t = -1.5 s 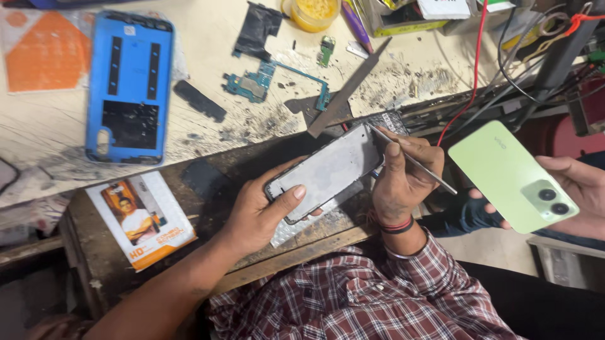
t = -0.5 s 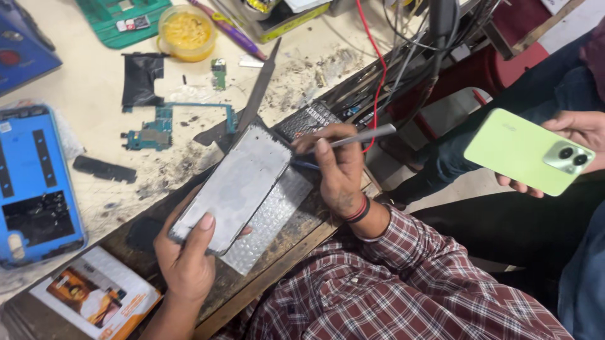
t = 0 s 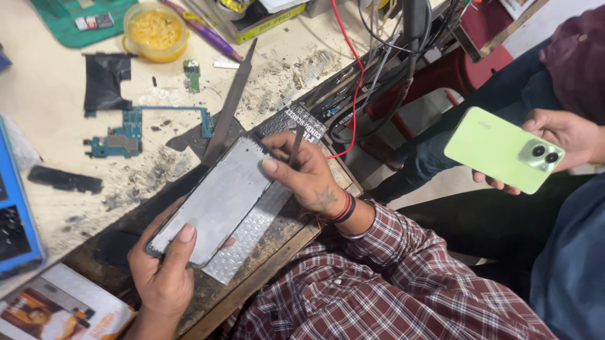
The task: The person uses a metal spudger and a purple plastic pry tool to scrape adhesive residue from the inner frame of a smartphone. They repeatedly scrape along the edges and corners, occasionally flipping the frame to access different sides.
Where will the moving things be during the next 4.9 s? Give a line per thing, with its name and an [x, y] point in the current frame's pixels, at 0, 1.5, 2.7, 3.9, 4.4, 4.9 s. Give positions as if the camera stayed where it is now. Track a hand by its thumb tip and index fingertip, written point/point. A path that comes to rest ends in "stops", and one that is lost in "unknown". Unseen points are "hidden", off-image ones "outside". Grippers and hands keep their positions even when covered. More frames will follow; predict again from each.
silver smartphone frame with black rim: [214, 201] [258, 239] [264, 236] [261, 244] [254, 247] [253, 246]
thin metal spudger: [297, 145] [276, 157] [275, 167] [262, 173] [238, 186] [233, 193]
left hand: [188, 224]/[188, 197] [205, 201]/[198, 198] [226, 209]/[220, 204] [234, 220]/[217, 202] [202, 231]/[206, 211] [197, 228]/[194, 215]
right hand: [270, 163]/[263, 146] [262, 189]/[258, 190] [261, 196]/[259, 194] [252, 200]/[250, 200] [230, 207]/[228, 201] [228, 213]/[213, 203]

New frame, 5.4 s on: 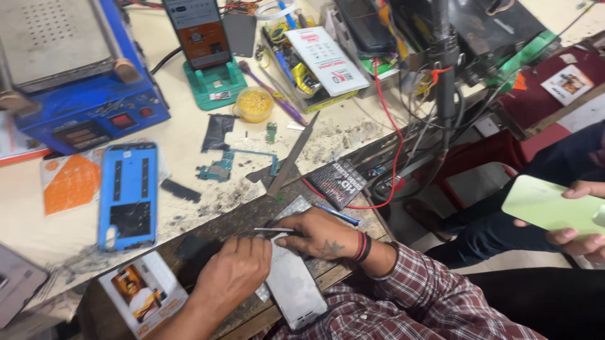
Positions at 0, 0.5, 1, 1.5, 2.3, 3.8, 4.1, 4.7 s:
thin metal spudger: [284, 230] [286, 224] [295, 230] [296, 231] [290, 229] [289, 220] [463, 79] [394, 164]
left hand: [255, 255]/[251, 256] [262, 248]/[255, 251] stops
right hand: [278, 245]/[269, 228] [284, 239]/[279, 226] [291, 244]/[281, 231] [289, 245]/[282, 235] [288, 247]/[280, 237] [289, 230]/[279, 215] [460, 92]/[440, 91] [540, 112]/[516, 113]

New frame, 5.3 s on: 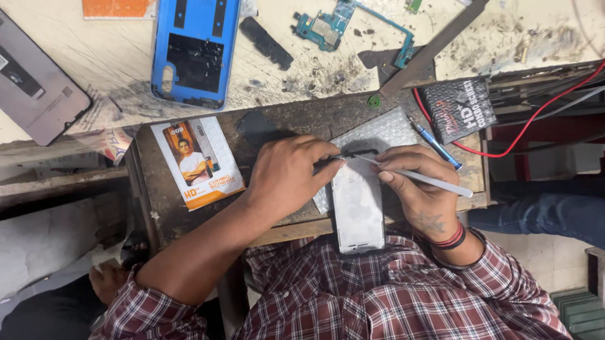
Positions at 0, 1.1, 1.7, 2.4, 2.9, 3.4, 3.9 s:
thin metal spudger: [414, 176] [400, 169] [405, 169] [404, 168] [398, 166] [391, 162] [408, 165]
left hand: [339, 166]/[331, 157] [323, 164]/[323, 164] [327, 151]/[317, 149] [327, 161]/[320, 146] [313, 162]/[315, 157] [330, 158]/[319, 152] [319, 150]/[314, 128]
right hand: [381, 174]/[385, 168] [375, 170]/[377, 161] [374, 169]/[375, 160] [374, 168]/[375, 161] [370, 166]/[373, 159] [367, 164]/[368, 157] [374, 167]/[375, 157]

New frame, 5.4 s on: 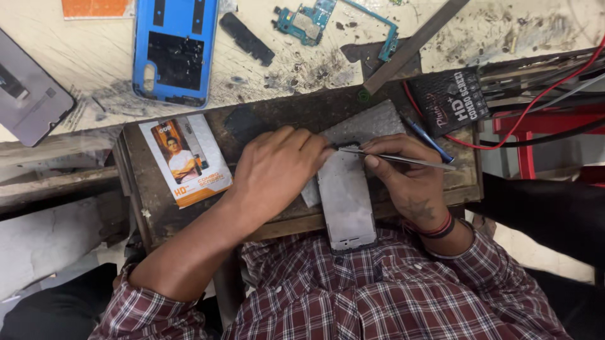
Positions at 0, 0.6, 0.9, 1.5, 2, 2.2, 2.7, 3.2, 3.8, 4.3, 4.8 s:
thin metal spudger: [397, 159] [393, 157] [388, 155] [387, 155] [383, 149] [383, 149] [526, 121] [392, 147] [390, 146] [393, 144] [399, 148]
left hand: [327, 155]/[315, 149] [308, 160]/[310, 158] [305, 161]/[307, 157] [304, 158]/[306, 156] [323, 148]/[308, 149] [321, 146]/[309, 147] [302, 155]/[306, 147] [310, 153]/[309, 150] [313, 150]/[312, 147] [321, 143]/[317, 140] [324, 145]/[316, 142]
right hand: [368, 160]/[369, 151] [364, 158]/[365, 151] [363, 157]/[362, 151] [360, 157]/[361, 151] [361, 153]/[361, 146] [363, 151]/[363, 144] [515, 116]/[502, 110] [372, 149]/[370, 143] [369, 151]/[366, 144] [369, 148]/[367, 142] [387, 144]/[376, 142]

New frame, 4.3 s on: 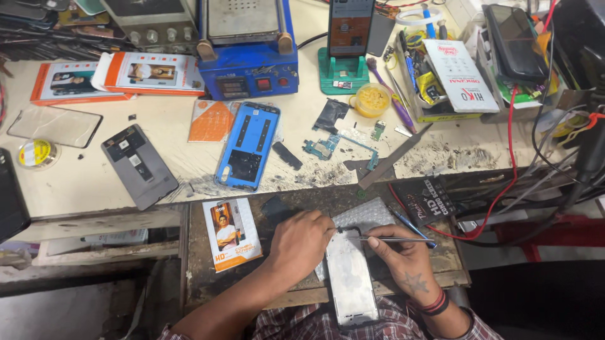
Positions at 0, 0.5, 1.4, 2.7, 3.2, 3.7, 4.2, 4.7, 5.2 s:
thin metal spudger: [391, 239] [396, 242] [383, 261] [374, 252] [376, 251] [376, 251] [377, 250] [377, 252] hidden
left hand: [332, 233]/[329, 231] [334, 234]/[328, 232] [329, 249]/[334, 234] [329, 243]/[321, 239] [329, 242]/[321, 239] [323, 242]/[321, 238] [331, 245]/[327, 239] [339, 240]/[336, 224] [332, 234]/[328, 228]
right hand: [371, 242]/[370, 237] [386, 238]/[377, 237] [362, 272]/[369, 266] [355, 261]/[370, 262] [356, 261]/[374, 264] [356, 262]/[373, 266] [357, 261]/[373, 265] [358, 263]/[369, 265] [390, 246]/[394, 221]

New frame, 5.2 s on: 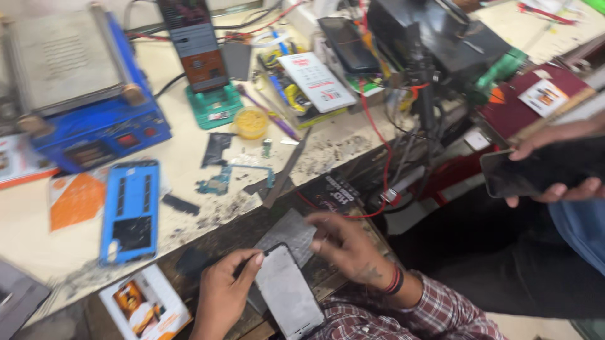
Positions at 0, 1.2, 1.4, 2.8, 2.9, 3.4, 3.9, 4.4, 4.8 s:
silver smartphone frame with black rim: [288, 292] [281, 288] [285, 299] [292, 280] stops
thin metal spudger: hidden [222, 219] [246, 247] [313, 267] stops
left hand: [260, 258]/[256, 255] [263, 270]/[259, 253] [265, 276]/[259, 261] [277, 266]/[272, 252] stops
right hand: [313, 247]/[310, 222] [232, 224]/[201, 179] [252, 241]/[228, 195] [289, 269]/[285, 263] [287, 269]/[282, 265] [287, 267]/[283, 262] stops

